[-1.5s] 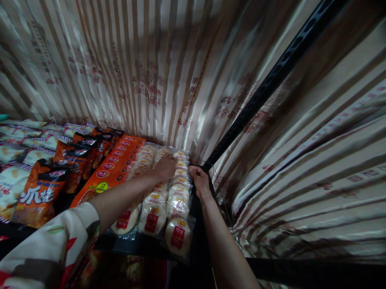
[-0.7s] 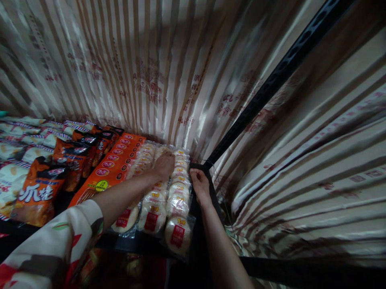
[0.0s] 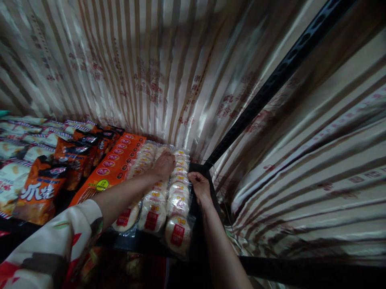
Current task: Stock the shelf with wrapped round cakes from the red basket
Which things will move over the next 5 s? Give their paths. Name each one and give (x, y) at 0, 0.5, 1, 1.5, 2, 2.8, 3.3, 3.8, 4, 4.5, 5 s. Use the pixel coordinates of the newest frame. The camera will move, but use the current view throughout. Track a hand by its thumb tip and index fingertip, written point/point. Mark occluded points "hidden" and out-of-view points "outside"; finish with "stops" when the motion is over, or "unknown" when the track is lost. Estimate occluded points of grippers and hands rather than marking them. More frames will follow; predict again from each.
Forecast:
left hand: (175, 162)/(174, 164) (178, 176)/(178, 177) (173, 183)/(175, 183) (173, 182)/(175, 183) (177, 181)/(177, 181) (174, 190)/(173, 190) (172, 190)/(172, 190) (171, 191)/(173, 192) (176, 201)/(177, 201) (175, 212)/(174, 209) (173, 212)/(173, 208)
right hand: (189, 174)/(189, 177) (188, 172)/(188, 174) (191, 173)/(191, 175) (188, 182)/(189, 186) (189, 179)/(189, 182) (194, 186)/(193, 189) (188, 198)/(189, 201) (188, 196)/(189, 198) (188, 194)/(188, 196) (191, 196)/(191, 195) (190, 219)/(191, 224)

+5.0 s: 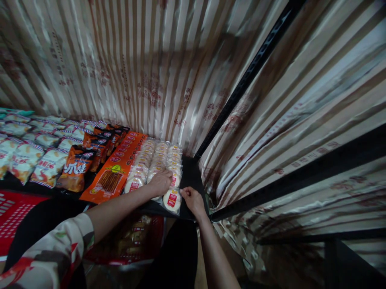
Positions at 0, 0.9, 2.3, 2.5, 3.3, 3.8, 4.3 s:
row of wrapped round cakes: (173, 176) (174, 172) (173, 169) stops
left hand: (170, 185)/(170, 184) (171, 187)/(175, 184) (163, 207)/(171, 195) (163, 207)/(170, 194) (163, 200)/(171, 187) (164, 200)/(170, 186) (159, 190)/(164, 176)
right hand: (182, 190)/(183, 195) (183, 183)/(181, 185) (175, 192)/(179, 186) (176, 191)/(179, 185) (181, 177)/(185, 170) (175, 174)/(178, 168) (176, 173)/(180, 166)

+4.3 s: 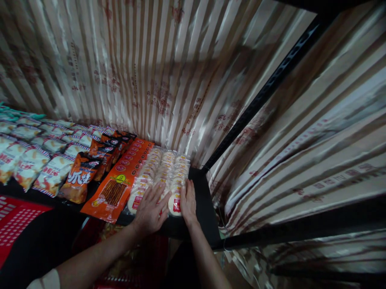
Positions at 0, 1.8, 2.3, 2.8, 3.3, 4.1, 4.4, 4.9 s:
left hand: (166, 207)/(172, 191) (156, 166)/(154, 160) (157, 164)/(156, 158) (156, 164)/(156, 156) (158, 204)/(164, 188) (149, 224)/(155, 208) (148, 225)/(153, 207) (147, 222)/(151, 203)
right hand: (184, 187)/(188, 179) (184, 168)/(186, 164) unknown

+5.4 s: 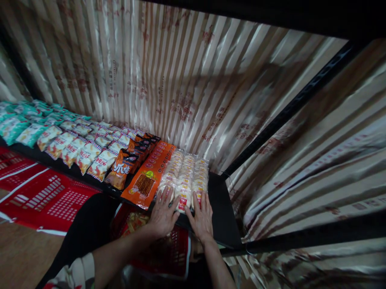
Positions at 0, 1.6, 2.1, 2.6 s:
left hand: (178, 214)/(180, 197) (178, 211)/(181, 195) (159, 251)/(169, 243) (152, 280)/(161, 268)

